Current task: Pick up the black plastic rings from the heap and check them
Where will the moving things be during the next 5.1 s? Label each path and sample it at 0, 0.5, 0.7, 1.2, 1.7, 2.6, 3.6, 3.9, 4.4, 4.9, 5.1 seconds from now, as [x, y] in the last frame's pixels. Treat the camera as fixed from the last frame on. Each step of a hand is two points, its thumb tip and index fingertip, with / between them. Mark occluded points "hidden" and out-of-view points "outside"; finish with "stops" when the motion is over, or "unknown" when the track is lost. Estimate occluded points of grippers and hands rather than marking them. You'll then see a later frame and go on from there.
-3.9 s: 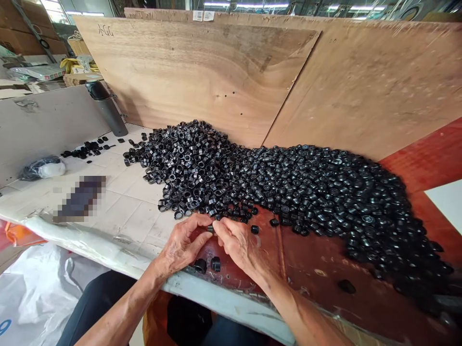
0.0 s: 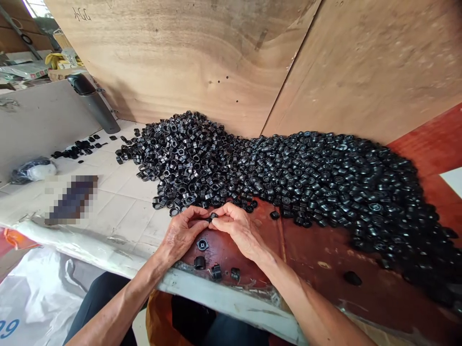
black plastic ring: [209, 219] [207, 218] [206, 215] [205, 218] [209, 224] [206, 218] [206, 219] [203, 223] [200, 236] [199, 244] [176, 257]
left hand: [210, 223]/[208, 217] [209, 223]/[207, 217] [207, 220]/[204, 213] [208, 224]/[204, 218] [212, 228]/[213, 224] [207, 223]/[206, 216] [210, 227]/[206, 218] [206, 231]/[202, 223] [204, 242]/[201, 234] [195, 249]/[202, 243] [192, 249]/[190, 254]
right hand: [213, 221]/[215, 218] [213, 219]/[210, 212] [213, 217]/[209, 209] [212, 219]/[209, 219] [211, 213]/[212, 228] [213, 219]/[211, 222] [214, 219]/[212, 224] [211, 225]/[209, 229] [207, 233]/[205, 237] [208, 235]/[216, 251] [223, 230]/[219, 234]

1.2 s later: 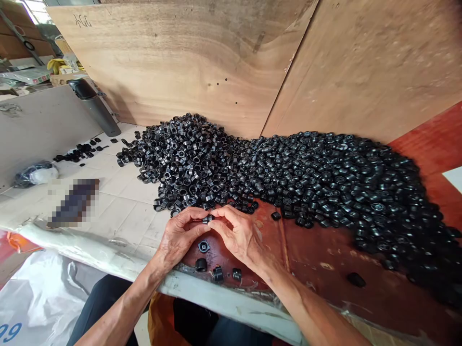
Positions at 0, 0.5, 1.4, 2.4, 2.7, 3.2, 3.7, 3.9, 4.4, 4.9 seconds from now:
black plastic ring: [206, 220] [211, 225] [207, 220] [207, 221] [204, 225] [201, 238] [201, 246] [178, 259] hidden hidden
black plastic cap: [237, 275] [237, 275] [237, 275] [237, 275] [237, 275] [237, 275] [237, 275] [237, 275] [235, 269] [207, 219]
black plastic ring: hidden hidden hidden hidden hidden hidden [205, 223] [205, 223] [205, 222] [196, 223]
left hand: [210, 226]/[206, 219] [213, 229]/[214, 225] [208, 225]/[207, 218] [211, 228]/[208, 219] [208, 233]/[203, 225] [205, 244]/[202, 236] [196, 250]/[204, 245] [193, 251]/[192, 256] [206, 224]/[209, 220] [197, 227]/[197, 221]
right hand: [213, 221]/[210, 221] [212, 215]/[214, 230] [214, 221]/[212, 223] [215, 221]/[213, 226] [213, 227]/[210, 231] [208, 235]/[207, 239] [209, 237]/[217, 253] [224, 231]/[221, 236] [237, 266]/[232, 271] [209, 222]/[205, 212]

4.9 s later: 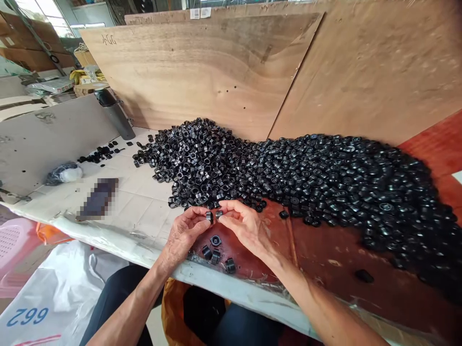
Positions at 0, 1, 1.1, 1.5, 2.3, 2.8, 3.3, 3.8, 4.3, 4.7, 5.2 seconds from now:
black plastic ring: [209, 217] [214, 221] [215, 220] [214, 220] [214, 221] [215, 220] [215, 225] [218, 246] stops
left hand: [211, 221]/[209, 216] [217, 227]/[217, 219] [216, 226]/[215, 218] [216, 224]/[215, 217] [216, 224]/[215, 218] [217, 225]/[215, 220] [214, 229]/[218, 222] [213, 216]/[211, 216] [206, 211]/[203, 208] [196, 216]/[195, 205] [206, 218]/[206, 212]
right hand: [221, 217]/[217, 208] [221, 219]/[219, 227] [222, 221]/[215, 219] [219, 222]/[219, 229] [222, 222]/[222, 227] [221, 224]/[220, 226] [217, 223]/[219, 228] [231, 217]/[224, 207] [229, 219]/[224, 211] [221, 225]/[209, 216] [225, 218]/[223, 215]

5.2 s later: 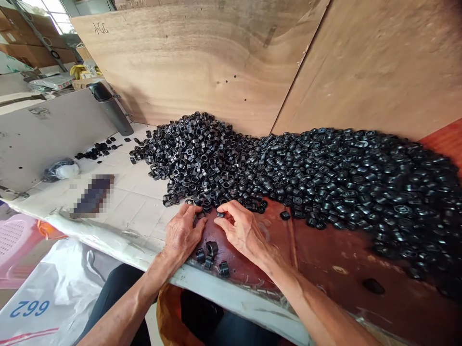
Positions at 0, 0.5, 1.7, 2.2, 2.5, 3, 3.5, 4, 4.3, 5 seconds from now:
black plastic ring: [199, 217] [209, 221] [208, 221] [210, 219] [210, 219] [207, 217] [211, 219] [211, 225] hidden hidden
left hand: [202, 217]/[201, 211] [209, 228]/[207, 217] [208, 224]/[210, 221] [207, 224]/[208, 219] [207, 225]/[210, 219] [204, 223]/[205, 216] [210, 224]/[210, 219] [210, 229]/[217, 221] [213, 233]/[222, 232] [193, 313]/[202, 304]
right hand: [221, 218]/[218, 215] [217, 220]/[211, 219] [216, 221]/[209, 221] [216, 219]/[211, 210] [214, 220]/[209, 213] [213, 221]/[218, 232] [215, 220]/[214, 221] [222, 215]/[226, 222] [240, 268]/[240, 259] [195, 319]/[196, 297]

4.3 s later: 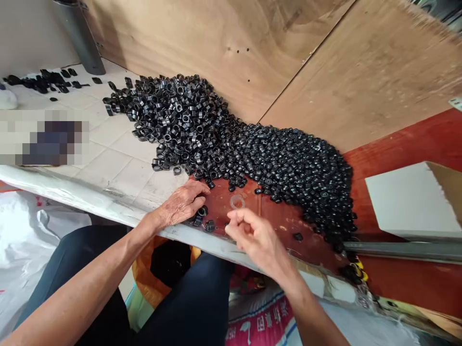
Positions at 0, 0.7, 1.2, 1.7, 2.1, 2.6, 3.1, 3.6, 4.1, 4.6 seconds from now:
black plastic ring: [177, 170] [177, 170] [177, 170] [191, 186] [190, 184] [189, 185] [188, 183] [193, 185] stops
left hand: [203, 197]/[211, 197] [188, 254]/[196, 247] [176, 188]/[173, 177] [190, 188]/[195, 182] [191, 186]/[191, 180] [188, 190]/[191, 183] [192, 188]/[191, 182] [195, 190]/[193, 183] stops
right hand: [227, 222]/[225, 217] [187, 259]/[187, 245] [221, 218]/[214, 216] [210, 191]/[206, 188] [213, 190]/[208, 187] [203, 186]/[200, 181] [201, 186]/[199, 182] [199, 187]/[197, 184] [200, 186]/[197, 183] [202, 184]/[198, 186]

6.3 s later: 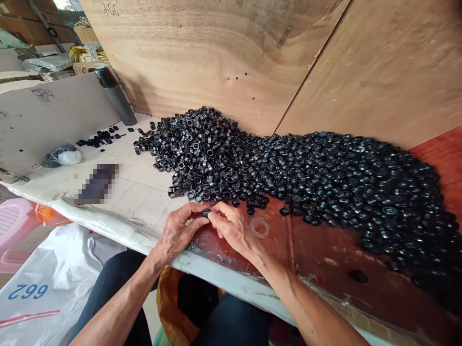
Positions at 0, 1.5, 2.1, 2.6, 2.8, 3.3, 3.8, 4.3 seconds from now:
black plastic ring: [206, 213] [203, 241] stops
black plastic cap: hidden [237, 201] [225, 200] [218, 205] hidden hidden hidden hidden
right hand: [211, 214]/[213, 223] [242, 205]/[238, 200] [228, 202]/[228, 200] [219, 213]/[217, 205] [217, 213]/[214, 210] [218, 212]/[215, 212] [217, 205]/[215, 210] [218, 205]/[221, 221]

